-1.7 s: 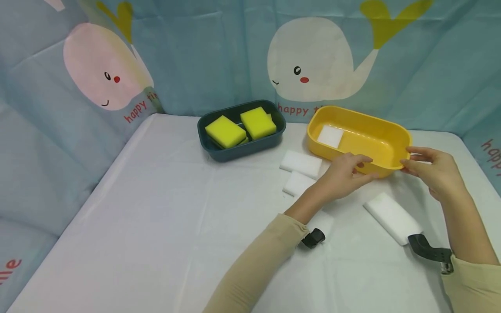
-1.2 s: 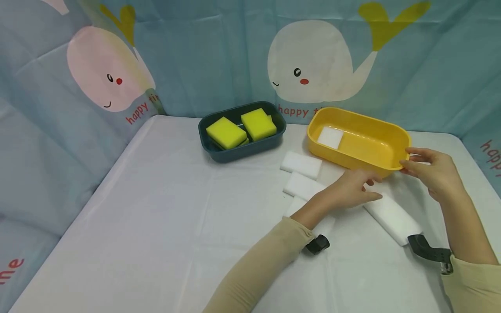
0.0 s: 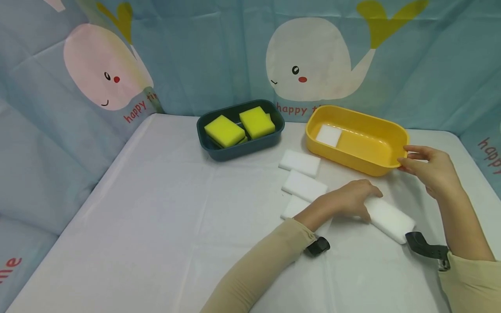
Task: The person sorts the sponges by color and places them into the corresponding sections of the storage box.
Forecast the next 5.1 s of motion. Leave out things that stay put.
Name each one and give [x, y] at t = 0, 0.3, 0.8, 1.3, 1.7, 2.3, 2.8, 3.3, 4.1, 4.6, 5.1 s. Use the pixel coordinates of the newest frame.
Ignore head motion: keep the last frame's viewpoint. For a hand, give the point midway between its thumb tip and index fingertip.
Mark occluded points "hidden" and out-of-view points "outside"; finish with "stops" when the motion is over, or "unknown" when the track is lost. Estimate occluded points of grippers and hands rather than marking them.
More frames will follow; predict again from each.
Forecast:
white sponge: [388, 218] [382, 214] [381, 205] [374, 192] [375, 184] [376, 174] [382, 160] [376, 141] [371, 131] [368, 146] [363, 149]
left hand: [374, 210] [368, 207] [365, 198] [359, 188] [361, 182] [358, 171] [361, 160] [359, 148] [363, 144] [366, 147] [361, 137]

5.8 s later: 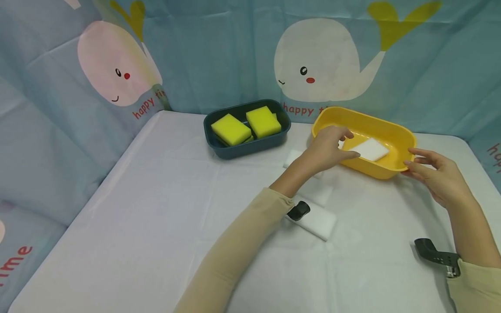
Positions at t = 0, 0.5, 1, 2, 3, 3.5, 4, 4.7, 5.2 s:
white sponge: [313, 219] [313, 219] [313, 219] [312, 220] [316, 224] [316, 217] [317, 210] [320, 180] [328, 154]
left hand: [353, 146] [342, 163] [322, 184] [304, 215] [306, 220] [306, 214] [308, 208] [312, 180] [319, 154]

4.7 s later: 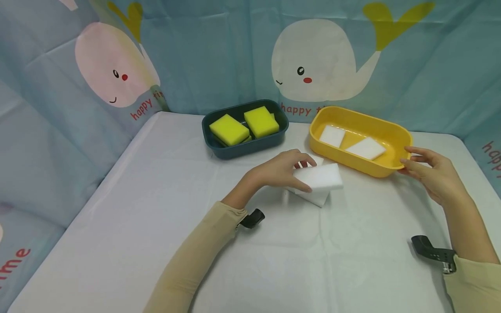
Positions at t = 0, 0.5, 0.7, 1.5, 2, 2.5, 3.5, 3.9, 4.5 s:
white sponge: [318, 178] [326, 153] [330, 146] [343, 125] [344, 121] [337, 134] stops
left hand: [310, 179] [317, 153] [320, 147] [335, 128] [337, 128] [335, 124] [325, 135] [319, 145] [308, 164]

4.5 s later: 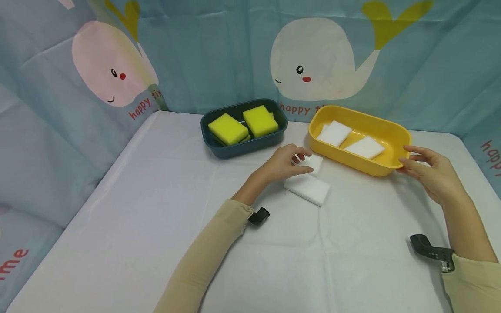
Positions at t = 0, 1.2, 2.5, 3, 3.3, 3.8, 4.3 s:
white sponge: [307, 188] [308, 188] [311, 187] [312, 183] [314, 178] [318, 174] [337, 162]
left hand: [308, 163] [299, 185] [300, 183] [302, 179] [303, 176] [307, 173] [327, 164]

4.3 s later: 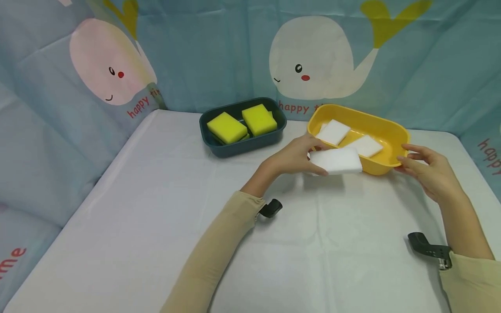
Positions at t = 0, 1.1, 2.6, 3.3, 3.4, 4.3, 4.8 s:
white sponge: [336, 161] [364, 134] [357, 141] stops
left hand: [326, 163] [354, 140] [350, 131] [341, 135] [338, 136] [317, 147] [304, 151]

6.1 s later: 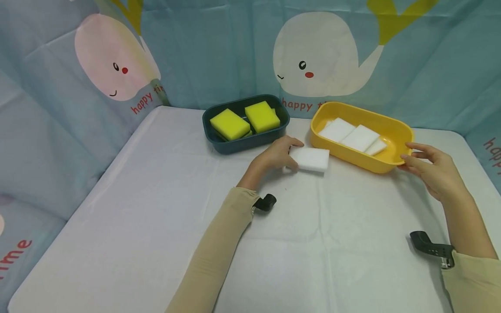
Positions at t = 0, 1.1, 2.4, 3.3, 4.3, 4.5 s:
white sponge: [309, 158] [315, 147] [335, 130] [351, 122] [347, 131] [347, 131]
left hand: [297, 156] [303, 147] [323, 134] [341, 127] [333, 126] [328, 127]

